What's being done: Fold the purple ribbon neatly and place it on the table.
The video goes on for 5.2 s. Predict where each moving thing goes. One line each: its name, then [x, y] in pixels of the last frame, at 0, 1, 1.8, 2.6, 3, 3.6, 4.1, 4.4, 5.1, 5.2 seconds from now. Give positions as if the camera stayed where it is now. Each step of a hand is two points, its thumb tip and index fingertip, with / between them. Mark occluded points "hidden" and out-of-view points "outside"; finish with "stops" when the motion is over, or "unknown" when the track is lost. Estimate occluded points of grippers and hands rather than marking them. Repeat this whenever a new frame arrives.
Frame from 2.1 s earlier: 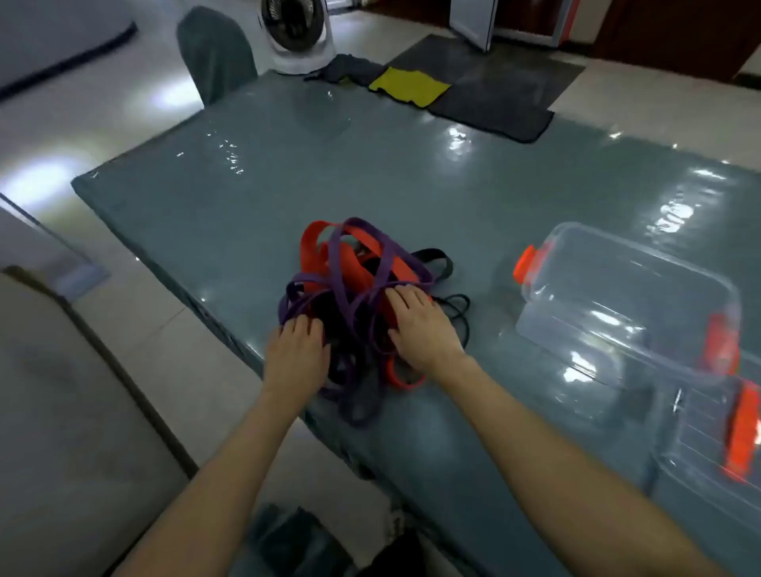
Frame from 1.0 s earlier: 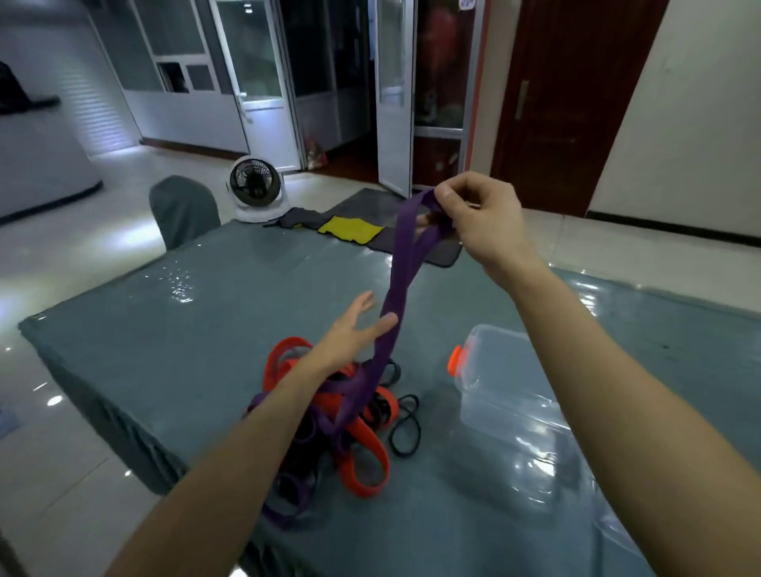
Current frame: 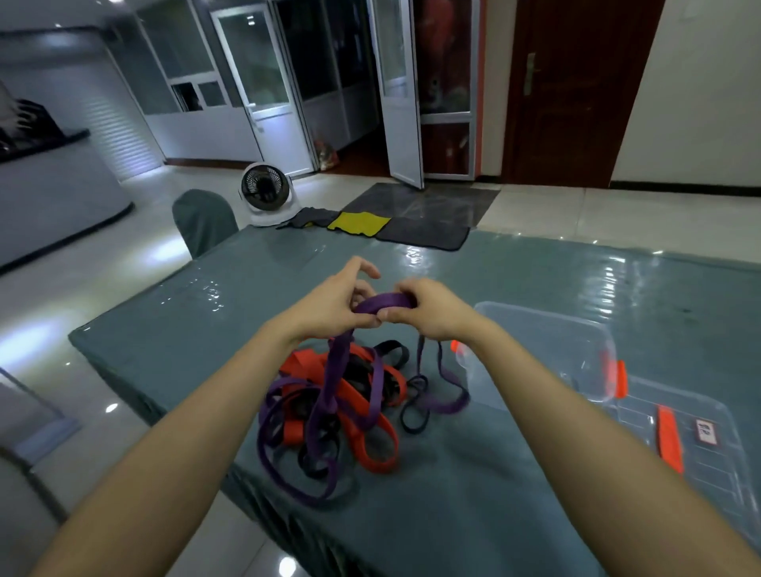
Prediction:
purple ribbon loop: [363, 308] [411, 211] [449, 189] [648, 274] [671, 388] [635, 404] [671, 503] [626, 501] [610, 489] [606, 492]
left hand: [378, 324]/[376, 283] [330, 188]/[327, 193] [426, 281]/[431, 247] [612, 310]/[632, 291] [706, 465]/[680, 402] [610, 431]/[599, 440] [655, 469]/[640, 426] [587, 484]/[558, 464] [597, 512]/[558, 484] [577, 518]/[544, 505]
right hand: [379, 313]/[399, 313] [414, 252]/[418, 252] [439, 200]/[451, 191] [656, 291]/[673, 295] [718, 293]/[698, 262] outside outside [691, 564]/[687, 539] [601, 563]/[647, 528] [600, 565]/[638, 523]

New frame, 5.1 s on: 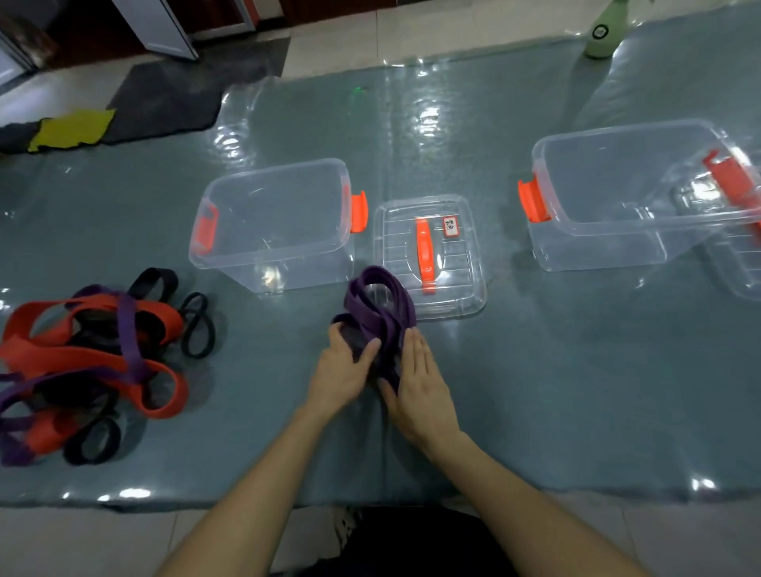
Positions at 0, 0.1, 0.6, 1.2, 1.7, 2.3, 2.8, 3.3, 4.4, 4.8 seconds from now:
purple ribbon loop: [378, 315] [376, 320] [346, 332] stops
purple ribbon loop: [119, 369] [119, 369] [119, 369] [119, 369] [85, 359] outside [16, 184] outside outside outside
left hand: [373, 340]/[347, 331] [362, 353]/[341, 355] [287, 367]/[281, 360] [29, 432]/[21, 404] outside outside [50, 226]/[20, 243] outside outside outside
right hand: [383, 377]/[411, 331] [383, 380]/[403, 331] [343, 373]/[350, 363] [106, 378]/[131, 344] [82, 309]/[95, 303] outside outside outside outside outside

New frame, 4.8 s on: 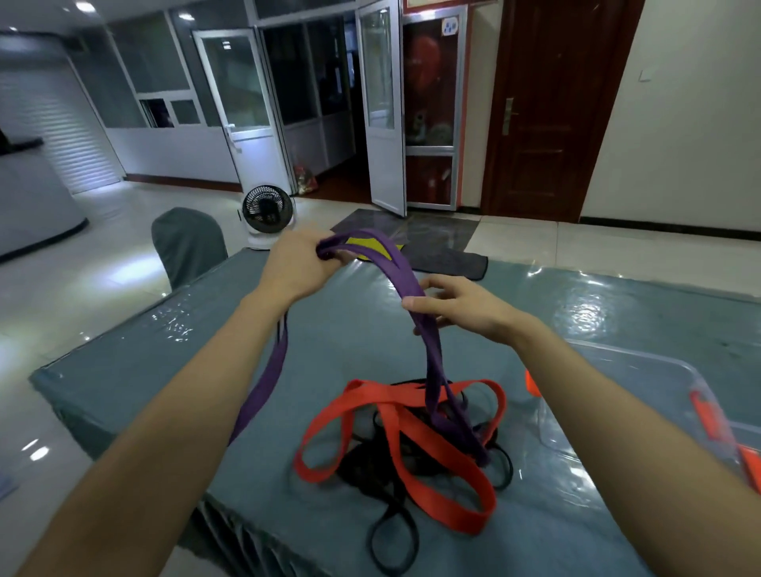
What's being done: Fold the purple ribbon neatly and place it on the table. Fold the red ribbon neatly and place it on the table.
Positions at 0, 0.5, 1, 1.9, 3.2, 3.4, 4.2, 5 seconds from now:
purple ribbon loop: [398, 268] [467, 215] [680, 181] outside [740, 390] [742, 530] [729, 559] [759, 557]
left hand: [347, 252]/[333, 260] [446, 243]/[435, 225] [666, 187]/[617, 204] outside [719, 411]/[688, 362] [757, 456]/[732, 428] [730, 575]/[687, 522] [590, 537]/[576, 516]
right hand: [403, 302]/[408, 300] [496, 268]/[493, 256] [735, 234]/[733, 227] outside outside outside outside outside/[678, 565]

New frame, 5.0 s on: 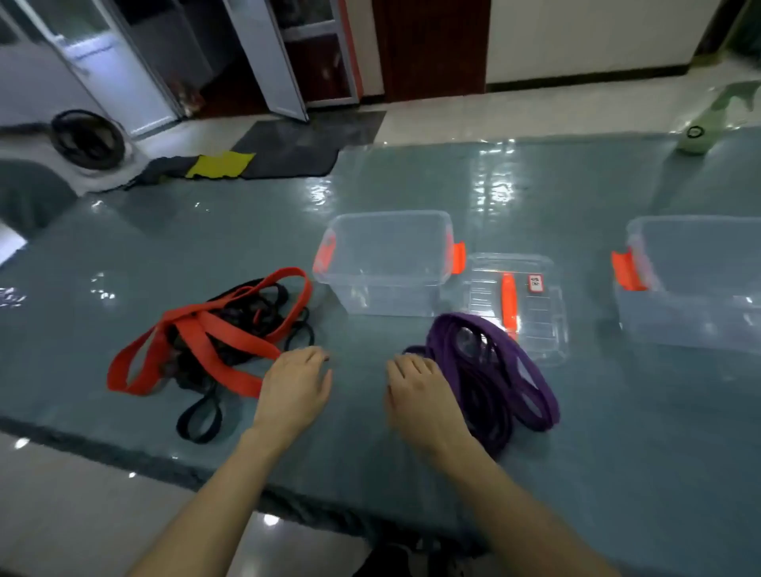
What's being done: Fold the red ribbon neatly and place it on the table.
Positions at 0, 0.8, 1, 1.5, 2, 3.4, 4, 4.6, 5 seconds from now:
red ribbon loop: [202, 333] [202, 333] [154, 312] [107, 291] outside outside outside outside outside
left hand: [329, 373]/[324, 361] [164, 336]/[168, 308] [187, 329]/[184, 306] [163, 302]/[164, 294] [67, 189]/[55, 167] outside [84, 177]/[100, 148] [107, 10]/outside outside
right hand: [397, 388]/[392, 375] [196, 338]/[215, 288] [213, 335]/[237, 308] [179, 323]/[213, 292] [132, 228]/[147, 204] [82, 143]/[75, 131] outside/[29, 31] outside [115, 7]/outside

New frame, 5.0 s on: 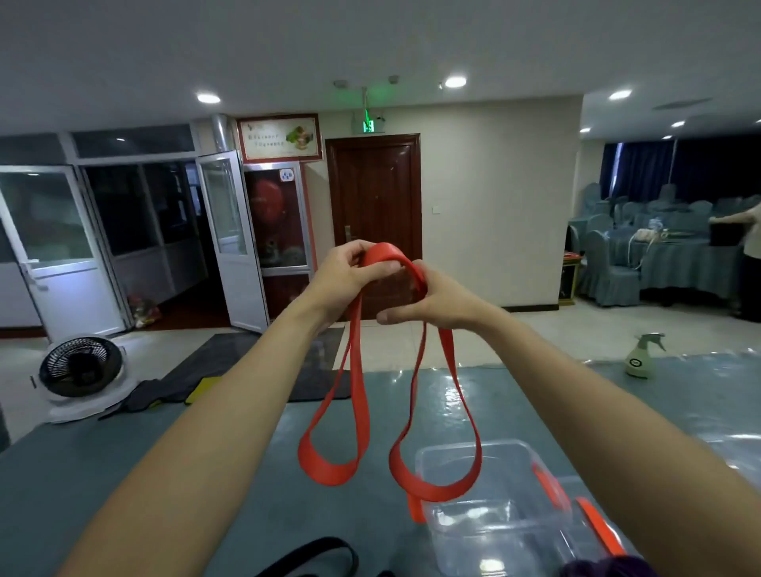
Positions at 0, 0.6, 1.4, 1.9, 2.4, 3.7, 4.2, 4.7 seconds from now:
red ribbon loop: [386, 253] [501, 358] [659, 397] [735, 442] outside outside outside outside
left hand: [404, 266]/[390, 256] [490, 260]/[449, 253] [547, 470]/[536, 449] [675, 528]/[658, 532] outside outside outside outside
right hand: [378, 318]/[390, 278] [474, 388]/[479, 385] [674, 436]/[647, 399] outside/[712, 435] outside outside outside outside

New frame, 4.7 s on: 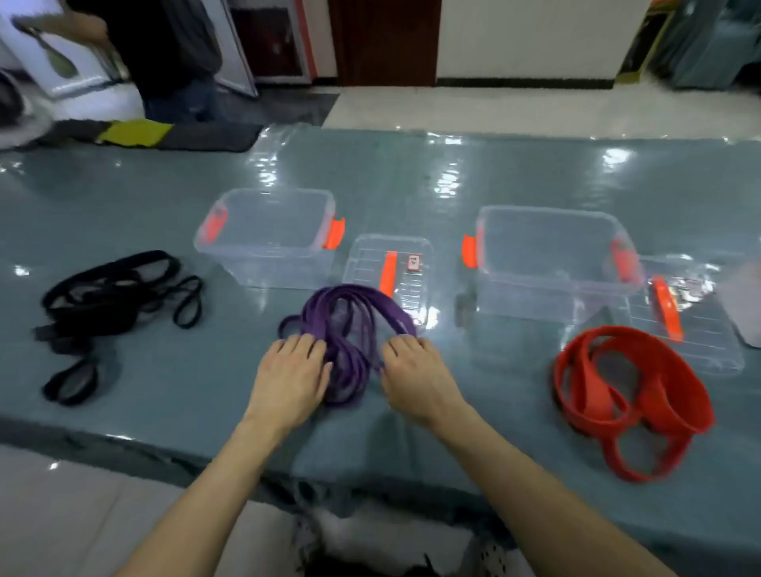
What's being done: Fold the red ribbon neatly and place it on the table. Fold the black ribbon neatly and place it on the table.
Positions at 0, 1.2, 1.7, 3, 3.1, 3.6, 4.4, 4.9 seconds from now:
wide black ribbon loop: [89, 315] [89, 315] [89, 315] [78, 313] [80, 317] outside outside outside
thin black ribbon loop: [181, 297] [181, 297] [83, 238] [205, 315] [205, 316] [113, 289] outside outside
left hand: [329, 363]/[319, 356] [68, 324]/[68, 303] [76, 244]/[87, 224] [91, 326]/[55, 314] [93, 338]/[80, 328] outside outside outside
right hand: [392, 369]/[390, 363] [124, 316]/[133, 299] [67, 145]/[56, 156] [183, 356]/[208, 339] [197, 356]/[217, 349] [79, 262]/[119, 243] outside outside

